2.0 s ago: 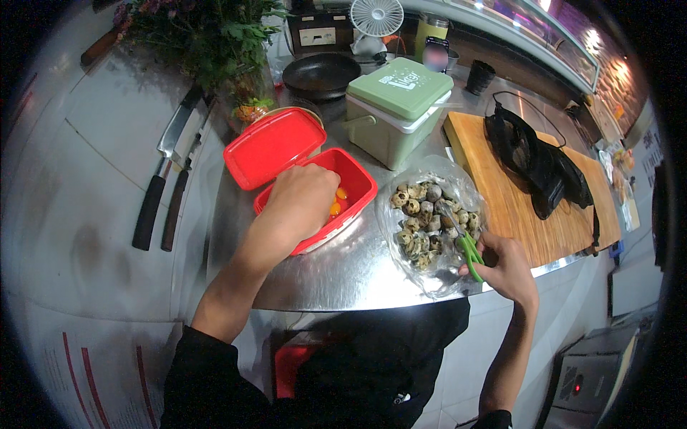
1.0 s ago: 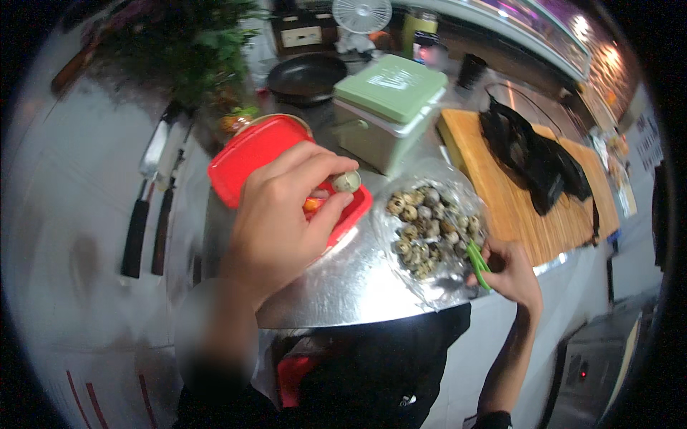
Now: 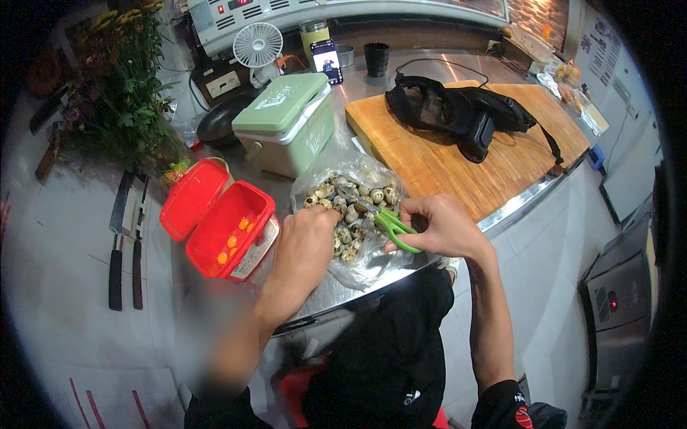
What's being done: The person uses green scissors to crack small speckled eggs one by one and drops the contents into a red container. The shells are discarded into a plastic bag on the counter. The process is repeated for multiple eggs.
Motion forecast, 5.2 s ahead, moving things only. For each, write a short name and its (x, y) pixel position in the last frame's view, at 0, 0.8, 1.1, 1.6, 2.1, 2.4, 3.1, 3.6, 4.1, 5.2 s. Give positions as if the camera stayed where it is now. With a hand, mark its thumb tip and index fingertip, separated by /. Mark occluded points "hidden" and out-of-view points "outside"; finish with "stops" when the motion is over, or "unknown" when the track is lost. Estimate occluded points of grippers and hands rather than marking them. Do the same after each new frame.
green-handled scissors: (384, 219) (377, 215) (372, 215) (377, 215) (389, 220) (391, 220) (376, 237) (376, 237) (375, 234) (385, 227)
speckled quail egg: hidden hidden hidden hidden (336, 194) (341, 195) (349, 206) (349, 206) (347, 202) (346, 201)
left hand: (327, 225)/(334, 220) (349, 230)/(354, 215) (349, 238)/(349, 221) (346, 239)/(352, 219) (335, 204)/(338, 180) (343, 210)/(343, 186) (349, 219)/(347, 194) (348, 219)/(346, 194) (348, 215)/(344, 191) (350, 211)/(338, 189)
right hand: (385, 247)/(420, 233) (382, 246)/(409, 235) (377, 240)/(403, 230) (382, 245)/(407, 233) (388, 250)/(422, 236) (393, 255)/(421, 236) (371, 280)/(408, 229) (370, 282)/(411, 236) (370, 279)/(411, 233) (392, 259)/(418, 233)

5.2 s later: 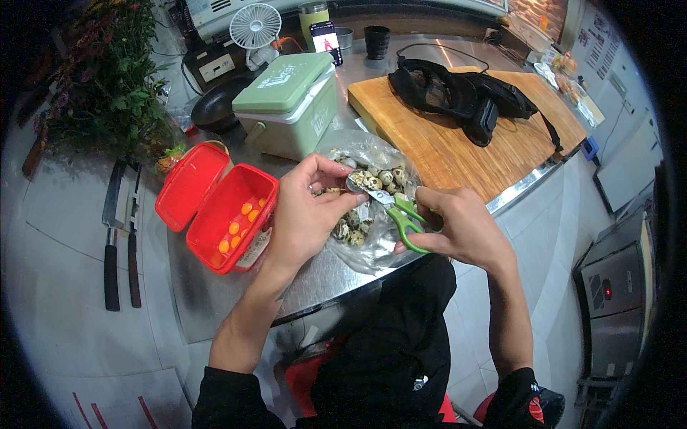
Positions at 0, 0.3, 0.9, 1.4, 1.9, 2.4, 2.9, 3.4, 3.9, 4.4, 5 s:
green-handled scissors: (395, 209) (399, 205) (412, 203) (412, 204) (425, 205) (431, 205) (437, 203) (417, 202) (402, 202) (409, 200) (410, 200)
speckled quail egg: (356, 182) (357, 181) (351, 173) (234, 177) (240, 180) (245, 183) (250, 186) (349, 205) hidden hidden hidden
left hand: (361, 193)/(347, 171) (362, 193)/(347, 170) (355, 188)/(349, 160) (241, 191)/(235, 167) (259, 214)/(260, 203) (261, 210)/(263, 211) (243, 197)/(245, 186) (349, 214)/(347, 190) (359, 215)/(362, 202) (348, 212)/(345, 198) (319, 221)/(340, 211)
right hand: (404, 242)/(428, 215) (408, 237)/(435, 221) (411, 229)/(442, 220) (416, 231)/(445, 220) (426, 230)/(452, 221) (429, 234)/(454, 221) (431, 233)/(456, 221) (416, 228)/(446, 223) (405, 228)/(439, 223) stops

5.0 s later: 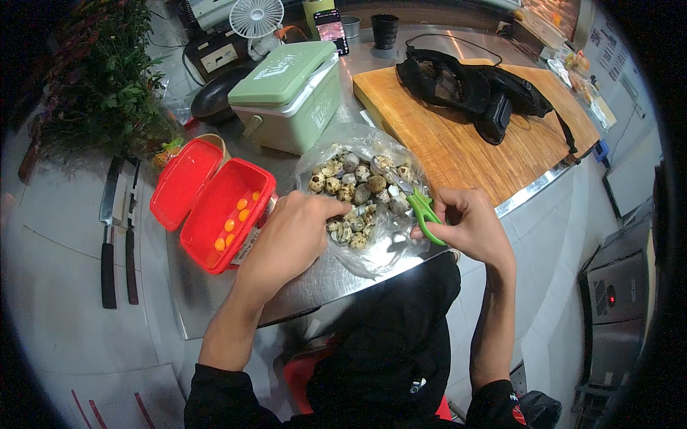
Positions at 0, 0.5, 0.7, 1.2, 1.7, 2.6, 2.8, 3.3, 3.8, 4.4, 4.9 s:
green-handled scissors: (415, 199) (415, 199) (414, 199) (409, 206) (408, 207) (404, 214) (399, 221) (395, 219) (395, 217) (394, 217) (401, 212)
speckled quail egg: hidden hidden hidden (348, 182) (345, 179) (353, 184) (363, 192) (366, 191) (366, 187) stops
left hand: (319, 219)/(341, 209) (349, 196)/(348, 185) (350, 199)/(345, 183) (351, 193)/(346, 167) (349, 190)/(346, 163) (359, 199)/(361, 172) (362, 203)/(363, 174) (365, 207)/(360, 179) (365, 201)/(360, 176) (365, 196)/(359, 175) (370, 198)/(357, 175)
right hand: (414, 230)/(451, 227) (414, 227)/(450, 224) (414, 227)/(449, 224) (414, 233)/(446, 227) (414, 237)/(447, 226) (406, 252)/(441, 231) (398, 258)/(431, 218) (392, 266)/(428, 211) (390, 265)/(428, 215) (389, 265)/(430, 216) (401, 253)/(436, 218)

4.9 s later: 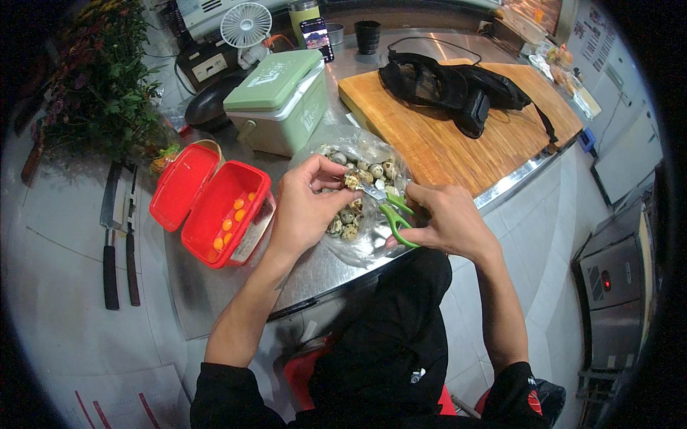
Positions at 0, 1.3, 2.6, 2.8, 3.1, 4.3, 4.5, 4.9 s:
green-handled scissors: (388, 205) (401, 186) (425, 192) (428, 192) (430, 192) (397, 189) stops
speckled quail egg: (352, 181) (298, 134) hidden hidden hidden hidden hidden hidden
left hand: (358, 193)/(345, 173) (298, 151)/(289, 123) (245, 211)/(246, 201) (250, 216)/(248, 203) (245, 207)/(244, 201) (341, 197)/(335, 186) (333, 200)/(333, 191) (332, 204)/(331, 199)
right hand: (390, 242)/(421, 209) (399, 213)/(433, 209) (416, 217)/(446, 210) (419, 219)/(448, 211) (421, 219)/(448, 211) (401, 215)/(435, 210) stops

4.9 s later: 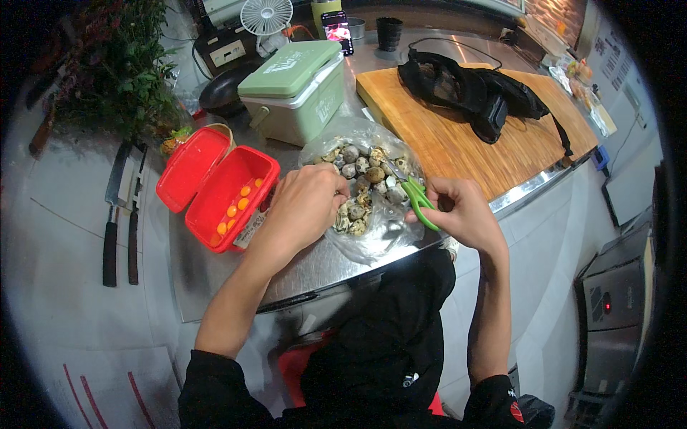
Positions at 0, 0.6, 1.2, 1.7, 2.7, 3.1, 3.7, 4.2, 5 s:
green-handled scissors: (410, 187) (409, 186) (408, 188) (402, 199) (386, 207) (389, 202) (409, 191) (401, 202) (387, 200)
left hand: (341, 197)/(341, 193) (355, 179)/(348, 175) (355, 186)/(346, 163) (358, 188)/(358, 164) (356, 187)/(350, 163) (358, 184)/(349, 164) (360, 181)/(347, 154) (355, 179)/(345, 154) (358, 189)/(352, 163)
right hand: (411, 213)/(445, 211) (413, 212)/(444, 212) (406, 213)/(443, 213) (404, 232)/(435, 217) (380, 252)/(420, 202) (389, 242)/(424, 209) (404, 223)/(440, 217) (399, 229)/(433, 212) (389, 244)/(424, 198)

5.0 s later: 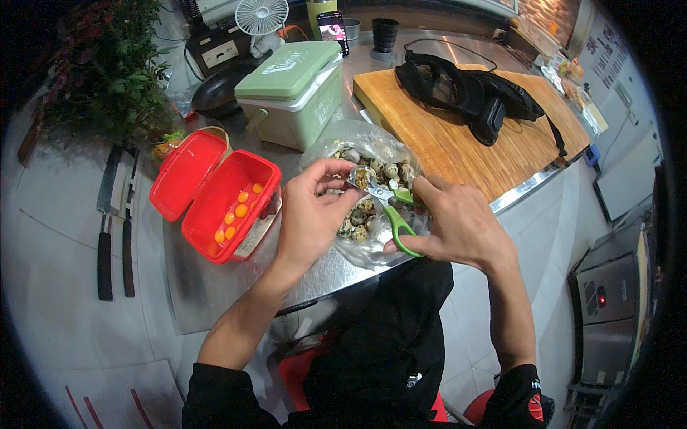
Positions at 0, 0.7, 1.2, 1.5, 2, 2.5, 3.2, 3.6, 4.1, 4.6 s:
green-handled scissors: (390, 205) (408, 195) (397, 191) (391, 193) stops
right hand: (393, 248)/(425, 202) (415, 223)/(438, 212) (422, 205)/(418, 166) (415, 201)/(403, 164) (378, 185)/(373, 171) (371, 183)/(377, 173) (389, 180)/(391, 167) (376, 194)/(373, 179) (393, 182)/(395, 172) (424, 217)/(412, 182)

